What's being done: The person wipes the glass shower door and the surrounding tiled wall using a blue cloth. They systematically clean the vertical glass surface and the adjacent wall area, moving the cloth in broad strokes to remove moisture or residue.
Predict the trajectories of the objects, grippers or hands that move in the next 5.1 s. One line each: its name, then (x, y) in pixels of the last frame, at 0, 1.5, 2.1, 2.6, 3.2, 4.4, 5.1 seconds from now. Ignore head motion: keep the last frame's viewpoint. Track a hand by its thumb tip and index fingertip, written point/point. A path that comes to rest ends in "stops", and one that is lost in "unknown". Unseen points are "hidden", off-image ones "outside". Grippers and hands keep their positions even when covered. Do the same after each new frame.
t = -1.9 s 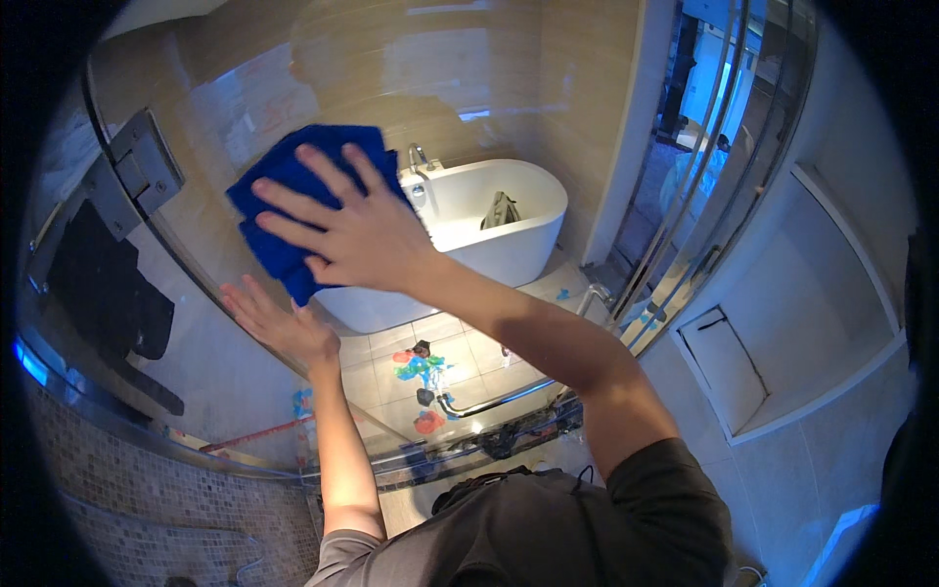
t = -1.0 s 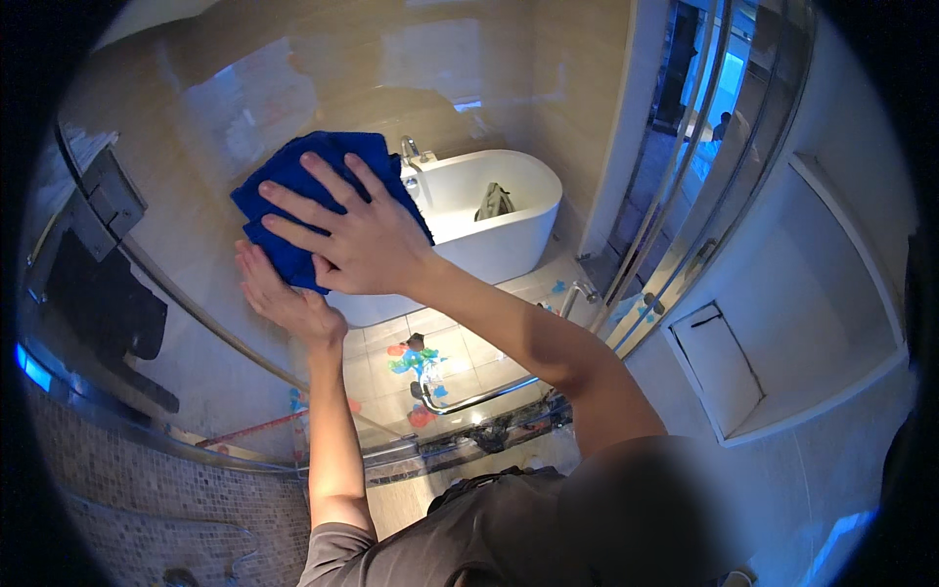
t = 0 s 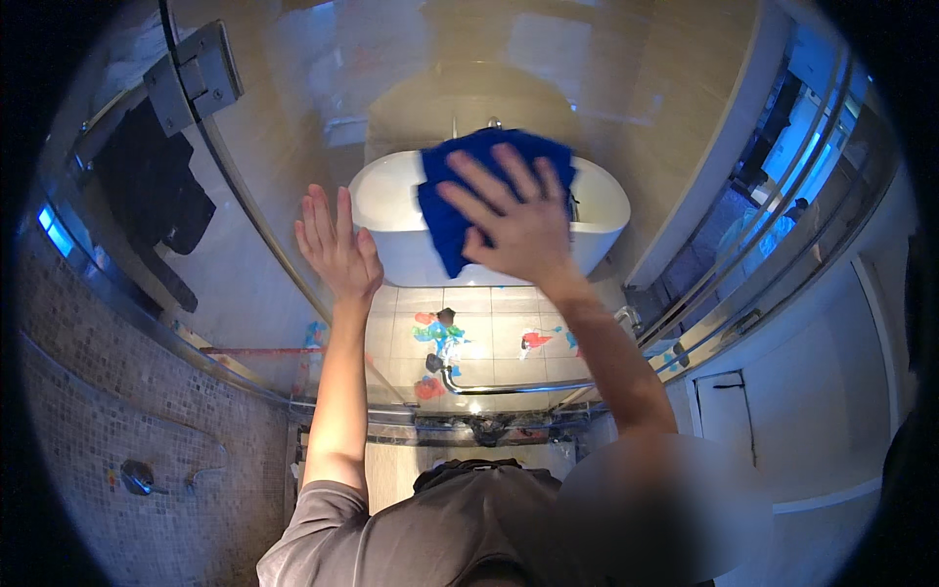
blue cloth: (491, 188) (484, 229) (599, 244) (441, 266) (564, 262) (425, 307) (519, 318)
left hand: (362, 229)/(343, 188) (364, 242)/(346, 198) (361, 245)/(351, 203) (362, 248)/(352, 205) (367, 260)/(356, 220) (367, 266)/(356, 230) (369, 268)/(357, 231)
right hand: (479, 227)/(451, 187) (457, 253)/(453, 217) (577, 259)/(586, 227) (429, 284)/(411, 257) (550, 275)/(575, 246) (402, 321)/(386, 304) (492, 329)/(504, 310)

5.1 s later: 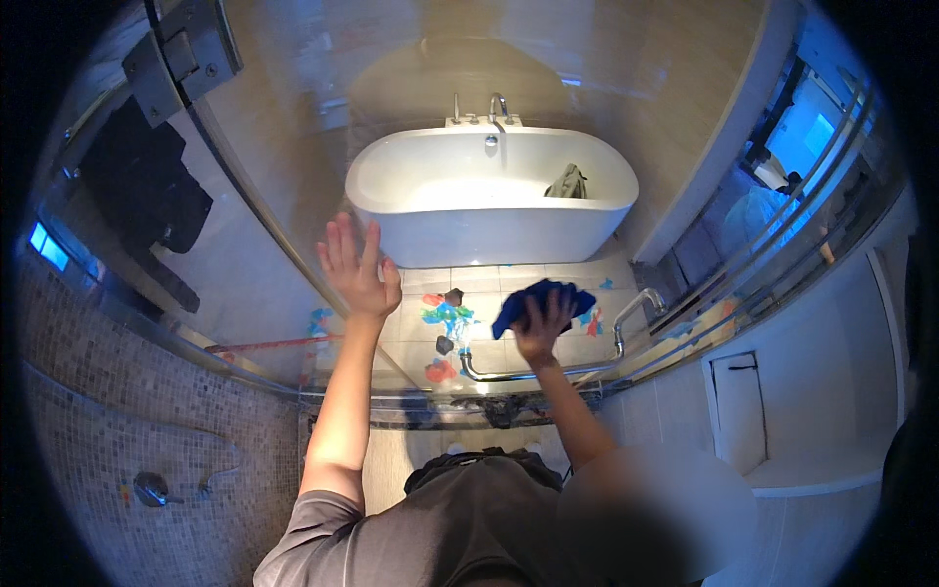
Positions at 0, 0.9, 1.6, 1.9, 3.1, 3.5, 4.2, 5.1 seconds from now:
blue cloth: (541, 304) (561, 242) (574, 246) (492, 298) (740, 168) (670, 155) (644, 149) (617, 162)
glass shower door with chrome handle: (491, 276) (497, 277) (493, 280) (493, 277) (567, 280) (604, 272) (601, 273) (580, 273)
left hand: (386, 258)/(373, 219) (381, 260)/(366, 219) (382, 258)/(369, 219) (385, 256)/(375, 215) (420, 231)/(403, 184) (560, 199)/(551, 141) (565, 199)/(556, 140) (570, 211)/(567, 152)
right hand: (513, 315)/(526, 296) (541, 264)/(523, 245) (543, 268)/(534, 245) (483, 309)/(454, 304) (724, 171)/(732, 143) (655, 178)/(651, 150) (582, 188)/(605, 136) (586, 193)/(591, 155)

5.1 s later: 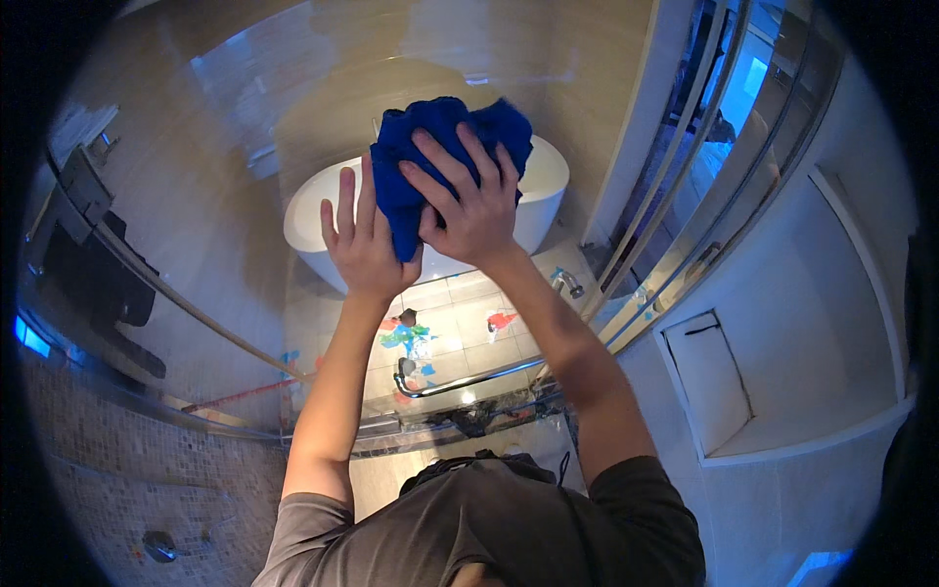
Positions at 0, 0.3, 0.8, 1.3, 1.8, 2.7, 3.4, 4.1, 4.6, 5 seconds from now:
blue cloth: (445, 161) (581, 155) (538, 150) (621, 183) (434, 193) (454, 230) (576, 276) (460, 304) (476, 173) (511, 242)
left hand: (412, 223)/(388, 169) (403, 221)/(381, 167) (401, 218)/(379, 166) (401, 216)/(377, 164) (400, 221)/(370, 165) (392, 216)/(369, 164) stops
right hand: (425, 201)/(408, 165) (567, 182)/(554, 155) (495, 176)/(522, 133) (600, 197)/(621, 165) (419, 233)/(404, 203) (436, 260)/(427, 231) (555, 270)/(598, 260) (461, 315)/(435, 313) (465, 206)/(438, 180) (500, 253)/(478, 238)

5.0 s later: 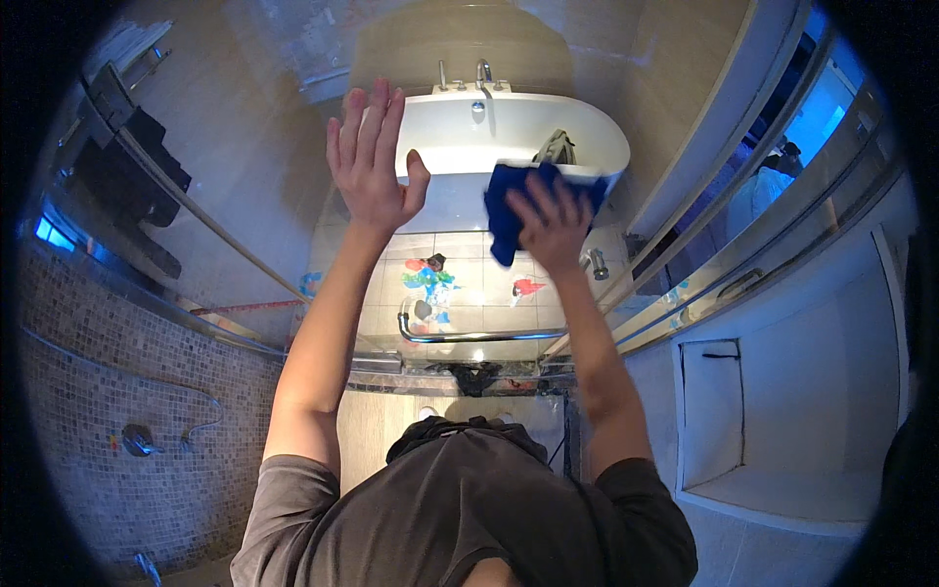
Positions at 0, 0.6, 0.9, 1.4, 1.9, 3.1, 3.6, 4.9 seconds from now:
blue cloth: (540, 205) (526, 244) (612, 115) (660, 156) (604, 255) (502, 334) (460, 346) (552, 336)
glass shower door with chrome handle: (455, 238) (456, 236) (459, 236) (463, 236) (466, 239) (449, 268) (447, 275) (500, 273)
left hand: (409, 153)/(400, 96) (416, 151)/(419, 99) (415, 151)/(426, 104) (419, 150)/(432, 104) (420, 148)/(432, 100) (405, 365)/(396, 351) (432, 377)/(437, 371) (448, 334)/(465, 337)
right hand: (527, 215)/(505, 193) (515, 254)/(496, 234) (594, 139)/(578, 95) (647, 164)/(663, 126) (575, 245)/(625, 237) (508, 335)/(512, 316) (445, 350)/(459, 335) (547, 345)/(549, 329)

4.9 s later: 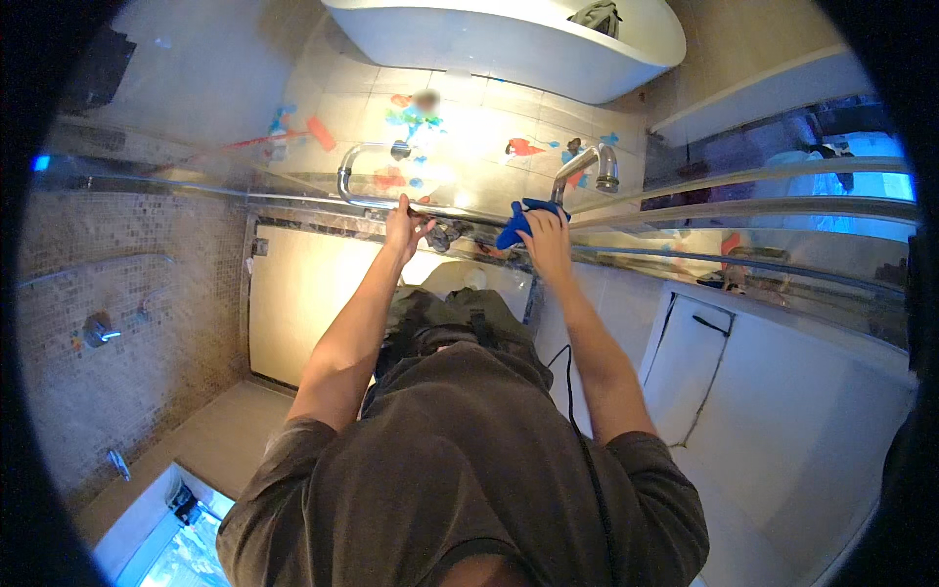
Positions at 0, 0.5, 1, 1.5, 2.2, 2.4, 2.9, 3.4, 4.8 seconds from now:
blue cloth: (528, 223) (530, 219) (418, 203) (394, 244) (749, 263) (820, 228) hidden hidden hidden
glass shower door with chrome handle: (469, 139) (453, 134) (352, 124) (518, 105) stops
left hand: (403, 194)/(424, 200) (403, 197)/(419, 205) (344, 188)/(361, 186) (377, 257)/(358, 262) (650, 299)/(681, 273) (666, 241)/(703, 211) unknown
right hand: (519, 233)/(526, 214) (568, 217)/(549, 202) (433, 190)/(446, 218) (388, 227)/(398, 227) (741, 282)/(765, 268) (789, 189)/(843, 204) unknown

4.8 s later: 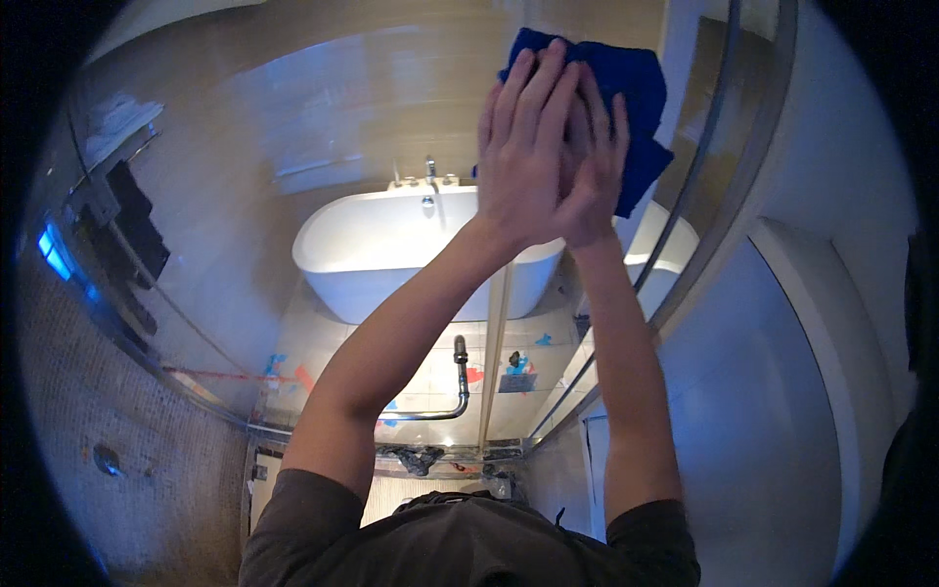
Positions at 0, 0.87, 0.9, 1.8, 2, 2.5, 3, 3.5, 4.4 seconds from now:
blue cloth: (599, 114) (643, 172) (648, 158) (633, 221) (592, 315) (597, 311) (596, 290) (561, 278) (555, 220)
left hand: (596, 169)/(570, 77) (657, 224)/(674, 165) (665, 210)/(680, 151) (646, 273)/(672, 227) (602, 349)/(624, 317) (604, 353)/(628, 322) (603, 328)/(624, 300) (581, 314)/(594, 276) (555, 273)/(567, 229)
right hand: (523, 146)/(532, 95) (590, 168)/(636, 132) (598, 162)/(642, 127) (602, 222)/(630, 186) (569, 298)/(591, 270) (579, 295)/(603, 268) (571, 294)/(588, 263) (520, 271)/(538, 234) (503, 245)/(511, 202)

